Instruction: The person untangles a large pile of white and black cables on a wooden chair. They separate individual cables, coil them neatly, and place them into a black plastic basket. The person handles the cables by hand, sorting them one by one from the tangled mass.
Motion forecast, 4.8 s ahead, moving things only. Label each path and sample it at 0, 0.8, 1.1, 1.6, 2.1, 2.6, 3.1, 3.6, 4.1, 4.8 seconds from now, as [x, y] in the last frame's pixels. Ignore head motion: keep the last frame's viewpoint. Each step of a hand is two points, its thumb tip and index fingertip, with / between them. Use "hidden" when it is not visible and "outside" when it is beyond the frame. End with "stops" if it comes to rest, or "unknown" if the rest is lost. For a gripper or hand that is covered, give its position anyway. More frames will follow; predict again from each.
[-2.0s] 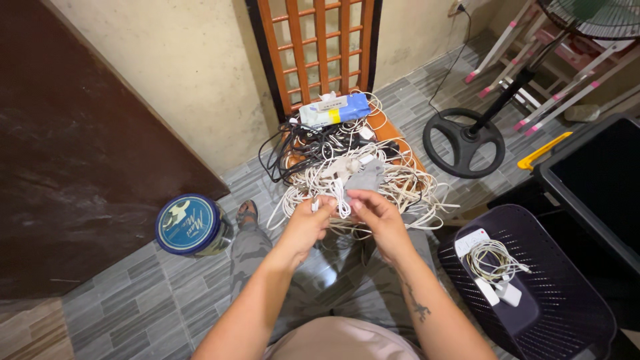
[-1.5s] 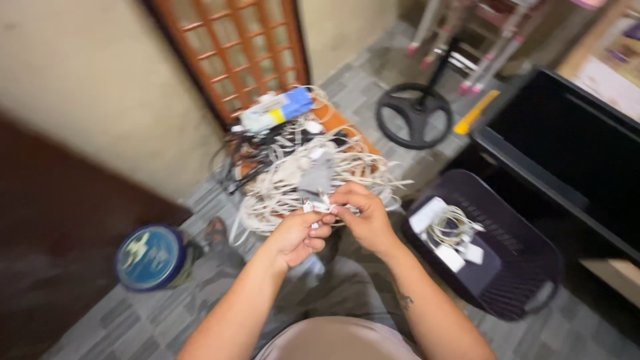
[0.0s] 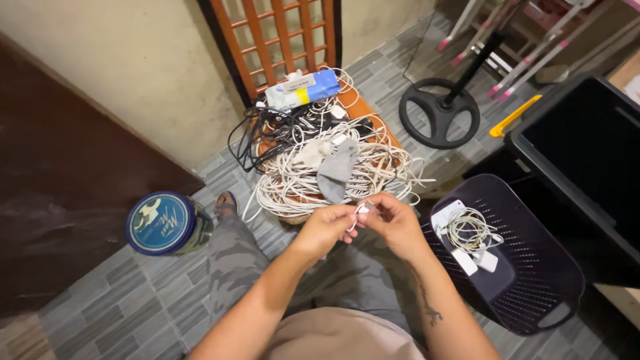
bundled white cable: [358, 213] [410, 218] [469, 246] hidden hidden hidden hidden hidden hidden hidden
short white cable: hidden hidden hidden hidden hidden [303, 130] [291, 143] [314, 218] [311, 223] [296, 214]
crumpled white wet wipe: [311, 153] [311, 153] [311, 153] [311, 153] [311, 153] [300, 148] [311, 155] [312, 202] [319, 205] [308, 228]
left hand: [354, 217]/[365, 215] [406, 230]/[407, 220] [425, 239]/[429, 228] [330, 168]/[334, 164] [302, 135]/[306, 132] [296, 123]/[297, 125] [281, 140]/[286, 142] [309, 212]/[312, 213] [312, 222]/[316, 223] [299, 221]/[311, 218]
right hand: [364, 217]/[361, 207] [420, 218]/[420, 212] [477, 241]/[485, 241] [459, 214]/[468, 213] [336, 179]/[337, 179] [310, 161]/[315, 141] [327, 151]/[329, 147] [317, 212]/[320, 203] [328, 194]/[330, 184] [307, 217]/[305, 204]

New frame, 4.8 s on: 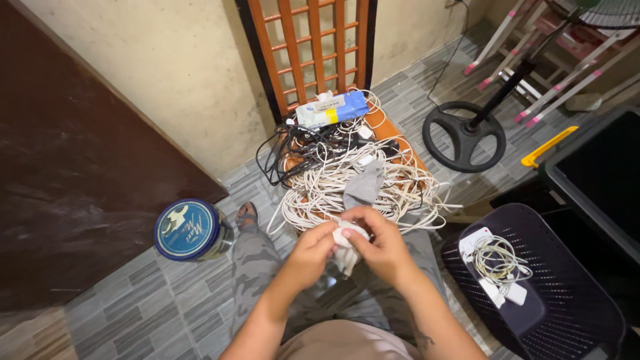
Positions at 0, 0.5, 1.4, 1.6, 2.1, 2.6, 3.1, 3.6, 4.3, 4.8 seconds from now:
short white cable: [334, 230] [328, 220] [316, 217] [311, 207] [286, 202] [333, 220] [356, 210] [380, 215] [480, 273] hidden
crumpled white wet wipe: [347, 245] [348, 229] [336, 228] [336, 213] [354, 177] stops
left hand: [336, 237]/[347, 234] [321, 220]/[325, 217] [320, 217]/[321, 191] [300, 206]/[297, 188] [277, 205]/[277, 195] [314, 213]/[318, 203] [351, 226]/[349, 214] [370, 210]/[374, 207] [460, 251]/[462, 239] [422, 234]/[426, 229]
right hand: [346, 234]/[345, 220] [354, 225]/[357, 220] [329, 221]/[327, 216] [339, 212]/[335, 205] [365, 158]/[369, 144] [348, 227]/[347, 224] [374, 211]/[373, 210] [388, 229]/[389, 218] [486, 282]/[487, 278] [483, 254]/[480, 245]

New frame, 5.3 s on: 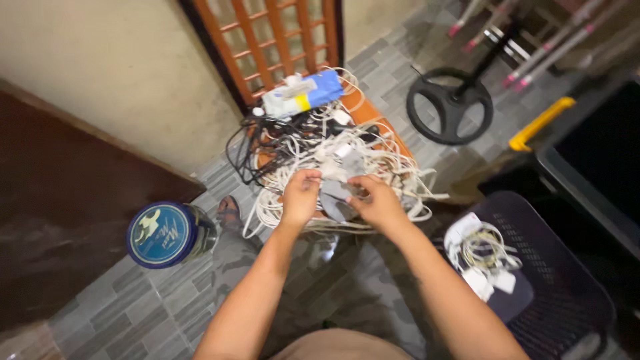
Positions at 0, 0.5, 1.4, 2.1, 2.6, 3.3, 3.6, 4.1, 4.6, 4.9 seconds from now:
crumpled white wet wipe: [333, 167] [356, 175] [381, 176] [349, 174] [389, 166] [529, 98] [541, 76] [492, 63] [507, 36] [384, 121]
white charger with cable: [343, 151] [343, 151] [350, 145] [347, 154] [395, 145] [619, 64] outside outside outside [400, 100]
thin black cable: hidden hidden hidden hidden hidden [351, 106] [351, 106] [322, 89] [300, 76] [288, 69]
left hand: [316, 182]/[318, 175] [329, 164]/[333, 160] [348, 158]/[343, 134] [332, 143]/[337, 141] [321, 130]/[325, 133] [310, 125]/[319, 125] [314, 120]/[320, 119] [387, 138]/[395, 121] [353, 135]/[364, 138] [295, 80]/[317, 88]
right hand: [348, 200]/[350, 182] [376, 182]/[377, 177] [395, 176]/[392, 176] [357, 148]/[365, 145] [398, 135]/[394, 125] outside outside outside outside [406, 77]/[404, 69]

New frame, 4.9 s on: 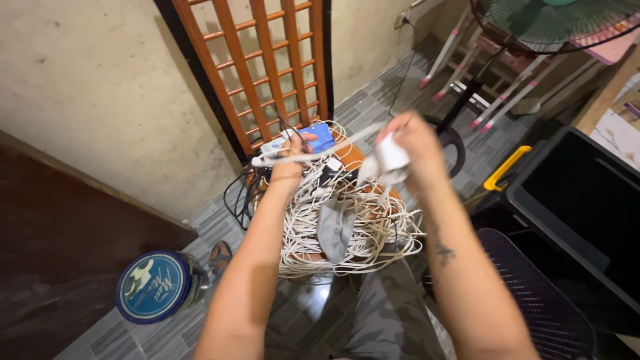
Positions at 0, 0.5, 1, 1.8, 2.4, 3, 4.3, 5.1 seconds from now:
crumpled white wet wipe: [378, 171] [336, 192] [338, 185] [342, 171] [324, 200] [328, 202] [359, 233] [325, 284]
white charger with cable: [391, 154] [332, 206] [333, 214] [334, 199] [325, 184] [334, 171] [334, 205] [334, 205]
thin black cable: [290, 128] [295, 155] [292, 149] [280, 136] [282, 135] [226, 165] [293, 245] [304, 280]
left hand: [295, 136]/[314, 142] [300, 158]/[310, 158] [317, 156]/[326, 154] [263, 135]/[275, 133] [275, 118]/[297, 119] [208, 149]/[221, 146] [292, 240]/[293, 232] [294, 273]/[313, 269]
right hand: [394, 135]/[391, 128] [340, 193]/[336, 190] [329, 174]/[329, 168] [341, 140]/[339, 130] [312, 184]/[319, 169] [335, 173]/[336, 172] [383, 224]/[378, 209] [329, 286]/[328, 268]

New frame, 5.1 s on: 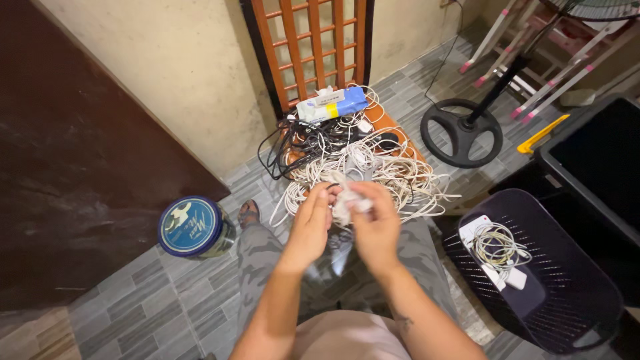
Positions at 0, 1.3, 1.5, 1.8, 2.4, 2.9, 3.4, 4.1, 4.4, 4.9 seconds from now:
crumpled white wet wipe: [349, 204] [375, 235] [364, 242] [373, 241] [381, 199] [344, 215] [361, 229] [347, 231] [348, 237] [356, 186]
thin black cable: [333, 187] [354, 207] [335, 216] [344, 218] [315, 224] [320, 189] [282, 190] [330, 202] [306, 193] [278, 182]
left hand: [322, 191]/[339, 193] [253, 199]/[258, 204] [305, 208]/[310, 197] [324, 215]/[330, 221] [296, 203]/[307, 203] [326, 196]/[332, 193] [215, 171]/[216, 164] [318, 194]/[328, 196] [285, 180]/[294, 178] [279, 186]/[291, 185]
right hand: [352, 207]/[353, 188] [377, 215]/[371, 219] [365, 222]/[359, 227] [370, 224]/[364, 226] [398, 192]/[386, 188] [335, 210]/[332, 210] [368, 220]/[365, 222] [357, 221]/[350, 220] [356, 224]/[349, 225] [371, 188]/[369, 188]

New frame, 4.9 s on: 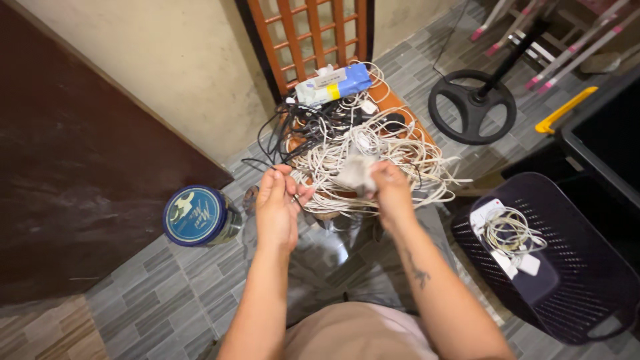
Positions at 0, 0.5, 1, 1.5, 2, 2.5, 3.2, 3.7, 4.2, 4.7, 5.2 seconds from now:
crumpled white wet wipe: [357, 172] [335, 128] [320, 138] stops
gray cloth: [358, 152] [358, 152] [356, 165] [366, 167] [342, 192] [348, 193] [358, 169] [390, 161] [415, 157] [399, 154] [376, 157]
thin black cable: [275, 171] [299, 180] [299, 184] [323, 177] [320, 166] [315, 186] [309, 198] [305, 192] [301, 196] [130, 229] [218, 221]
left hand: [276, 175]/[288, 174] [303, 190]/[314, 174] [303, 192]/[310, 176] [316, 174]/[327, 170] [337, 182]/[345, 174] [342, 206]/[331, 196] [268, 228]/[259, 220] [196, 240]/[189, 237] [170, 245]/[163, 240] [116, 231]/[117, 230] [215, 229]/[220, 221]
right hand: [374, 172]/[372, 172] [364, 133]/[366, 123] [378, 157]/[379, 162] [410, 156]/[391, 149] [348, 205]/[339, 187] [349, 188]/[340, 176] [380, 163]/[375, 153] [408, 159]/[408, 144] [443, 151]/[434, 144] [406, 149]/[405, 146] [309, 219]/[302, 175]

